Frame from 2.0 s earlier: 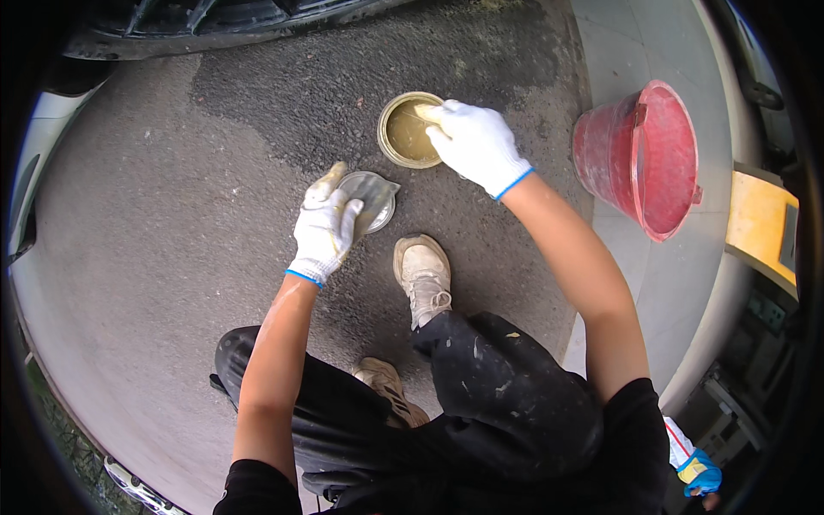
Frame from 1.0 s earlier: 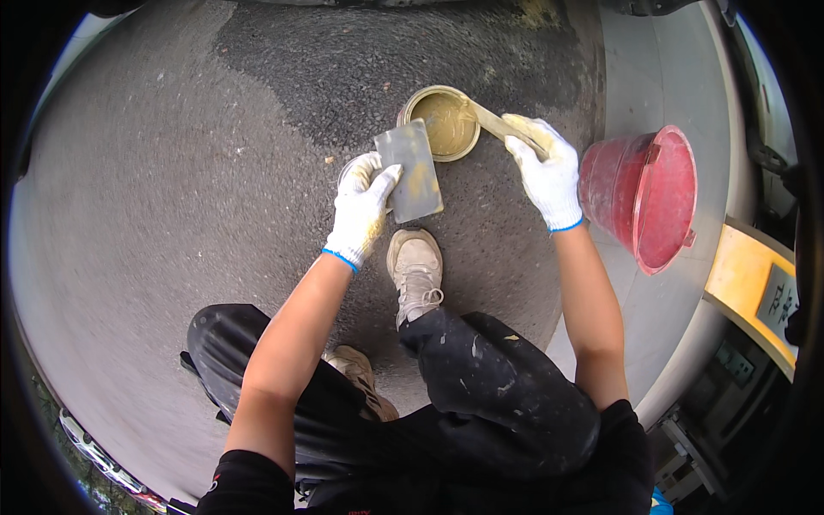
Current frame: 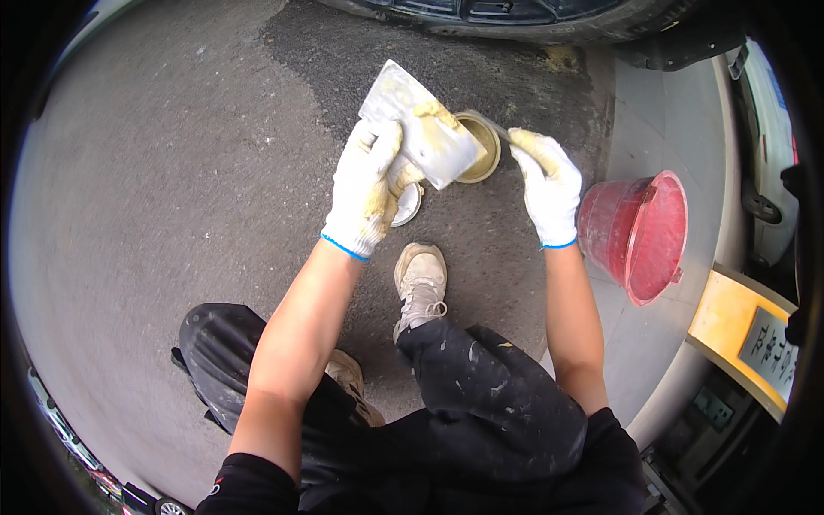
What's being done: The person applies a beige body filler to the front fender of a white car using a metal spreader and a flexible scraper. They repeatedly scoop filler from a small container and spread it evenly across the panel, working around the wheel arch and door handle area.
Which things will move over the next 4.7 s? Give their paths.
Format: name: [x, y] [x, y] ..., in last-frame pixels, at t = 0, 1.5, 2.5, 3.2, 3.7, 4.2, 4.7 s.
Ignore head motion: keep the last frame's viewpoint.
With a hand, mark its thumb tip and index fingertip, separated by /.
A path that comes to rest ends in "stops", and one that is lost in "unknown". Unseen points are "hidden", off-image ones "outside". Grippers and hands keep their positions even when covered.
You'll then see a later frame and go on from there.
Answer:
grey metal spreader plate: [422, 125] [299, 176] hidden hidden hidden hidden hidden
filler-stained flexible scraper: [497, 130] [330, 160] hidden hidden hidden hidden hidden
round metal can lid: [404, 202] [460, 147] outside stops
left hand: [402, 131]/[409, 116] [265, 182]/[278, 164] unknown
right hand: [511, 151]/[507, 136] [432, 151]/[466, 112] unknown

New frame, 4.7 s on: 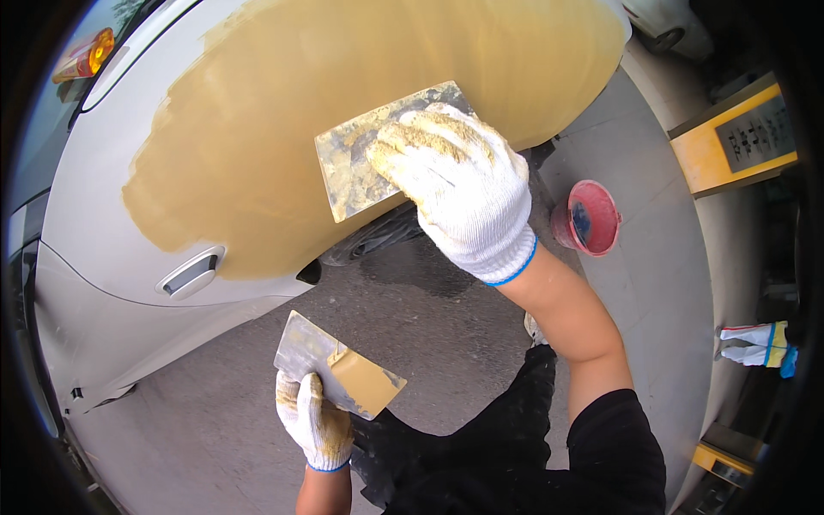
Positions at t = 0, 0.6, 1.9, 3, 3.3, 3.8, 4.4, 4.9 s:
grey metal spreader plate: [339, 366] [340, 370] [351, 358] [336, 359] [335, 325] [377, 247] [314, 288] [348, 300]
filler-stained flexible scraper: [390, 151] [389, 216] [351, 31] [399, 226] [422, 227] [510, 236] outside [402, 14]
left hand: [309, 376]/[298, 349] [314, 380]/[306, 354] [321, 368]/[316, 335] [305, 370]/[293, 337] [312, 339]/[300, 311] [353, 272]/[339, 246] [269, 316]/[254, 279] [309, 323]/[298, 287]
right hand: [426, 185]/[386, 155] [393, 249]/[380, 230] [413, 19]/[369, 10] [403, 253]/[390, 240] [435, 239]/[432, 227] [543, 247]/[518, 235] outside [457, 13]/outside

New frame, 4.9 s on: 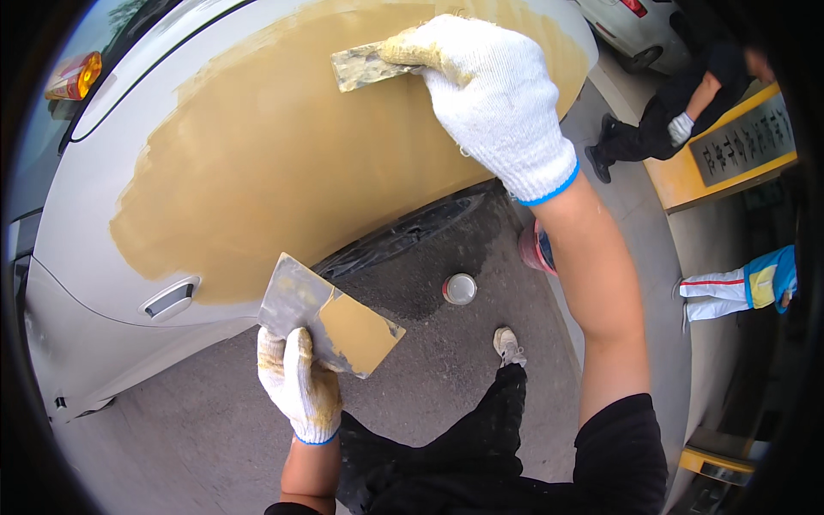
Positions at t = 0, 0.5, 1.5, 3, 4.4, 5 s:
grey metal spreader plate: [330, 317] [326, 326] [338, 336] [372, 338] [436, 288] [411, 271]
filler-stained flexible scraper: [382, 63] [399, 173] [468, 204] [463, 161] [520, 291] [502, 306]
left hand: [295, 337]/[284, 304] [292, 342]/[278, 310] [312, 348]/[296, 319] [339, 352]/[324, 319] [411, 306]/[392, 281] [387, 295]/[368, 274]
right hand: [431, 63]/[400, 48] [428, 201]/[395, 178] [477, 217]/[480, 206] [491, 185]/[463, 160] [510, 294]/[505, 273] [523, 330]/[503, 324]

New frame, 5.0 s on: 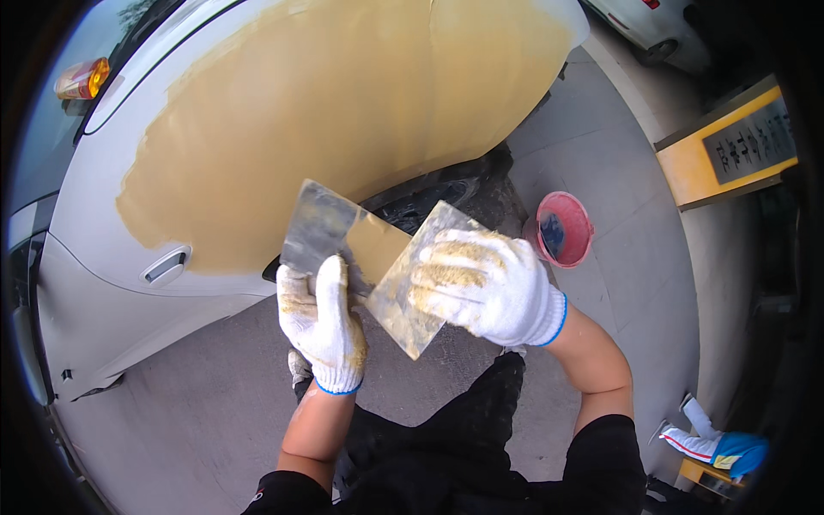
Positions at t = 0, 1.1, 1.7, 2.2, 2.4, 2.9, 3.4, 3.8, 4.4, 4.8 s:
grey metal spreader plate: [342, 239] [332, 280] [325, 293] [350, 290] [369, 291] [360, 286] [359, 287] [360, 287] [405, 232] [404, 160]
filler-stained flexible scraper: [429, 278] [426, 107] [394, 200] [471, 84] [461, 3] [427, 39] [427, 137] [422, 179] [481, 233] [487, 202]
left hand: [318, 260]/[305, 241] [298, 291]/[286, 267] [297, 299]/[284, 277] [323, 298]/[315, 276] [338, 299]/[328, 276] [333, 295]/[323, 270] [332, 293]/[320, 267] [331, 288]/[319, 265] [381, 240]/[364, 217] [381, 178]/[369, 162]
right hand: [454, 305]/[425, 295] [456, 129]/[423, 105] [388, 223]/[385, 205] [498, 100]/[486, 83] [490, 14]/outside [467, 44]/[443, 28] [444, 161]/[422, 140] [419, 203]/[421, 182] [467, 238]/[468, 215] [510, 233]/[487, 215]

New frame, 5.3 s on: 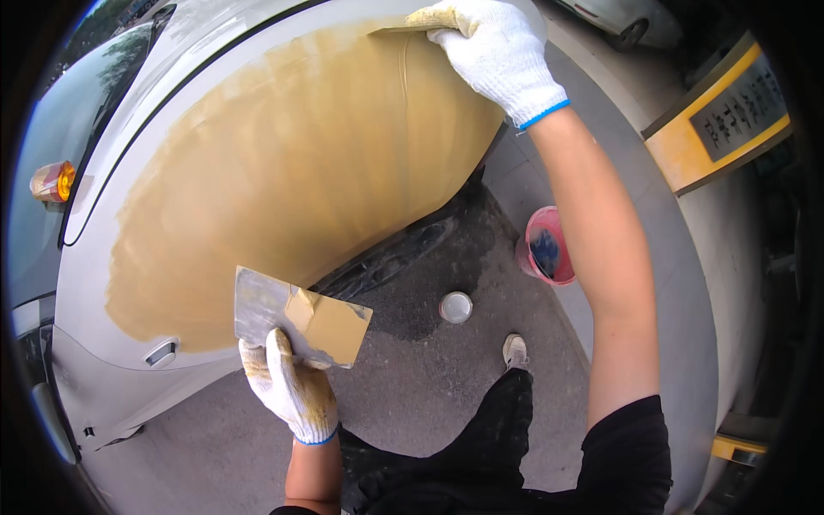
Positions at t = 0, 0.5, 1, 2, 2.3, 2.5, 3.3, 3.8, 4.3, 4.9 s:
grey metal spreader plate: [301, 318] [325, 325] [315, 341] [322, 341] [321, 339] [321, 340] [312, 340] [356, 322] [418, 341] [333, 306]
filler-stained flexible scraper: [408, 28] [405, 137] [377, 235] [362, 71] [349, 102] [356, 145] [375, 237] [421, 312] [472, 365] [439, 321]
left hand: [274, 335]/[256, 312] [296, 339]/[282, 315] [287, 350]/[274, 330] [295, 351]/[287, 328] [292, 347]/[285, 325] [293, 346]/[286, 324] [290, 344]/[284, 329] [334, 328]/[320, 312] [408, 345]/[389, 315] [308, 314]/[286, 288]
right hand: [439, 30]/[417, 20] [441, 146]/[407, 134] [376, 256]/[371, 239] [389, 74]/[368, 60] [388, 94]/[363, 90] [399, 148]/[371, 134] [376, 259]/[372, 240] [430, 308]/[414, 296] [419, 361]/[412, 334] [452, 353]/[431, 343]

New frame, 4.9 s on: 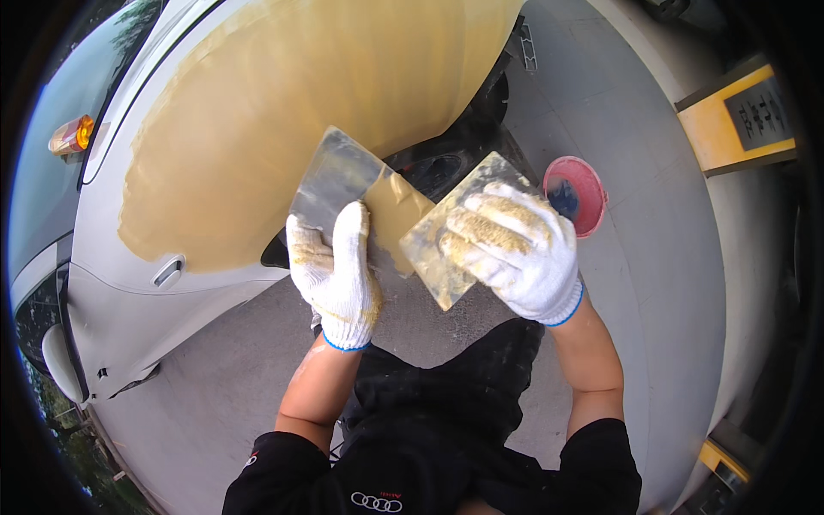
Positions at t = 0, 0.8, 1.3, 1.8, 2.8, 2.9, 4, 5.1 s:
grey metal spreader plate: [359, 202] [310, 280] [330, 271] [353, 272] [353, 210] [353, 202] [368, 221] [366, 261]
filler-stained flexible scraper: [469, 229] [390, 46] [403, 145] [460, 107] [436, 219] [445, 206] [463, 19] [509, 145]
left hand: [331, 209]/[310, 183] [283, 280]/[272, 262] [309, 269]/[299, 250] [331, 268]/[317, 254] [339, 219]/[321, 198] [340, 214]/[323, 193] [341, 221]/[332, 203] [327, 243]/[334, 241]
right hand: [479, 267]/[459, 251] [430, 34]/[404, 28] [403, 167]/[390, 151] [480, 120]/[469, 103] [446, 227]/[435, 211] [455, 222]/[445, 205] [489, 29]/[474, 15] [499, 155]/[503, 144]

